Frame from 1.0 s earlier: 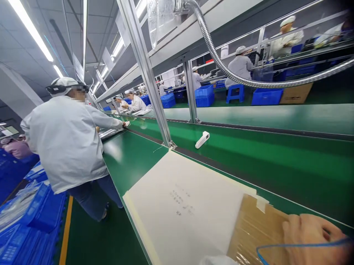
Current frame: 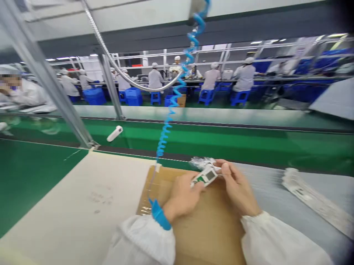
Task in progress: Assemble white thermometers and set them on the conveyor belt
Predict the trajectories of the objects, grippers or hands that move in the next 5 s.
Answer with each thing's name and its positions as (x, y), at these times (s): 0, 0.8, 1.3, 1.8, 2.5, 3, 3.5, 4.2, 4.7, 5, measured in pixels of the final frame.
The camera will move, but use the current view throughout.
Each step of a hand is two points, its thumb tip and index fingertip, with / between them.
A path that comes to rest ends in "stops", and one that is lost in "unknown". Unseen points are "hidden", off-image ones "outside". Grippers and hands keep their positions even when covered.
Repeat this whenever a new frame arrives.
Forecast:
white thermometer body with circuit board: (205, 177) (188, 162) (192, 164) (193, 165) (196, 160) (232, 179) (229, 175) (234, 173) (162, 137) (158, 135)
white thermometer front cover: (318, 203) (318, 203) (301, 198) (284, 193) (210, 173) (234, 182) (231, 178) (232, 172) (162, 136) (158, 134)
left hand: (207, 185)/(209, 180) (196, 168)/(192, 164) (206, 173)/(199, 168) (206, 172)/(200, 172) (189, 164)/(193, 167) (221, 195)/(213, 183) (214, 184)/(207, 171) (198, 166)/(199, 185) (157, 147)/(157, 141) (155, 145)/(154, 140)
right hand: (225, 166)/(218, 163) (235, 170)/(235, 167) unknown

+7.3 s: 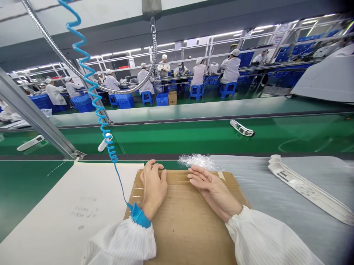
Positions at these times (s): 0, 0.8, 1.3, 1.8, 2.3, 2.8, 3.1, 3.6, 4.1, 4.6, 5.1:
white thermometer body with circuit board: (242, 129) (242, 129) (242, 129) (242, 129) (242, 129) (199, 130) (183, 135) (189, 181) (160, 161) (162, 164) (157, 160)
white thermometer front cover: (310, 191) (310, 191) (310, 191) (310, 191) (310, 191) (310, 191) (310, 191) (310, 191) (310, 191) (310, 191) (271, 183)
left hand: (162, 172)/(163, 169) (162, 172)/(164, 170) (162, 172)/(164, 170) (161, 171)/(165, 170) (162, 171)/(165, 171) (162, 172)/(166, 172) (166, 167)/(166, 163) (184, 181)/(189, 179) (163, 164)/(165, 167) (165, 166)/(167, 169) (164, 159)/(166, 160)
right hand: (190, 179)/(192, 167) (190, 179)/(191, 168) (190, 179)/(191, 168) (190, 179)/(191, 168) (195, 168)/(193, 163) (200, 136)/(201, 133) (194, 134)/(191, 135) (206, 172)/(204, 169) (196, 167)/(196, 171) (189, 167)/(187, 173) (253, 163)/(253, 163)

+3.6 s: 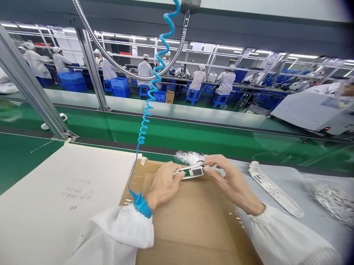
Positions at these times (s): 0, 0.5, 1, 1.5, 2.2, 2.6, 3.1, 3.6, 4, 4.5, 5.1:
white thermometer body with circuit board: (189, 172) (165, 151) (166, 154) (164, 149) (163, 154) (167, 155) (189, 159) (212, 177) (191, 165) (194, 163) (187, 163)
white thermometer front cover: (275, 191) (275, 191) (275, 191) (244, 179) (208, 165) (186, 163) (189, 162) (212, 181) (190, 167) (193, 165) (186, 163)
left hand: (182, 172)/(185, 172) (162, 155)/(163, 159) (164, 157)/(165, 161) (167, 150)/(166, 152) (171, 155)/(169, 153) (179, 162)/(173, 164) (182, 166)/(180, 155) (208, 195)/(195, 180) (191, 172)/(189, 161) (189, 173)/(185, 160) (183, 161)/(181, 168)
right hand: (203, 166)/(201, 163) (193, 162)/(193, 165) (187, 161)/(184, 166) (238, 165)/(237, 165) (207, 157)/(209, 149) (191, 164)/(188, 153) (195, 164)/(189, 157) (214, 159)/(212, 169) (196, 160)/(183, 160) (205, 156)/(196, 160) (199, 159)/(188, 157)

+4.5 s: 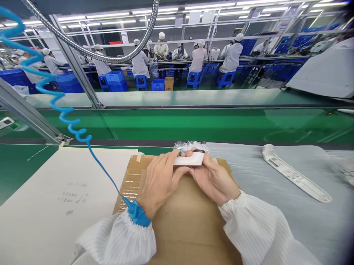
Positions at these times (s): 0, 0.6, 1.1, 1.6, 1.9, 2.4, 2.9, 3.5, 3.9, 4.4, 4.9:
white thermometer body with circuit board: hidden (185, 158) (139, 125) (59, 120) stops
white thermometer front cover: (188, 160) (184, 157) (139, 125) (59, 120) stops
left hand: (187, 168)/(182, 153) (179, 154)/(179, 161) (138, 135)/(140, 131) (148, 137)/(146, 137) (164, 158)/(165, 156) (160, 157)/(160, 155) (157, 156)/(158, 154) stops
right hand: (203, 147)/(194, 152) (198, 150)/(186, 149) (190, 155)/(185, 151) (186, 166)/(187, 154) (186, 163)/(186, 156) (185, 166)/(185, 157) (185, 167)/(185, 157) (184, 168)/(184, 157) (185, 168)/(184, 157) (186, 164)/(185, 157) (184, 167)/(185, 158)

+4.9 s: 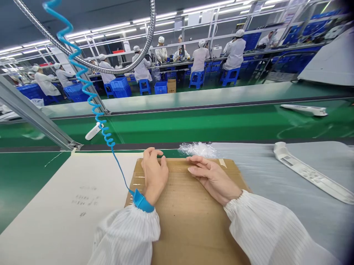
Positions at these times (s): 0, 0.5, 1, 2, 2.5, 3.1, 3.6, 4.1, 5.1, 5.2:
left hand: (161, 158)/(163, 155) (161, 158)/(163, 155) (161, 158)/(163, 155) (161, 158)/(162, 155) (161, 158)/(163, 156) (158, 160)/(162, 155) (158, 162)/(163, 155) (157, 165)/(164, 155) (165, 154)/(160, 141) (168, 153)/(162, 141)
right hand: (189, 168)/(190, 160) (189, 167)/(190, 160) (190, 163)/(191, 160) (190, 163)/(188, 160) (190, 162)/(189, 162) stops

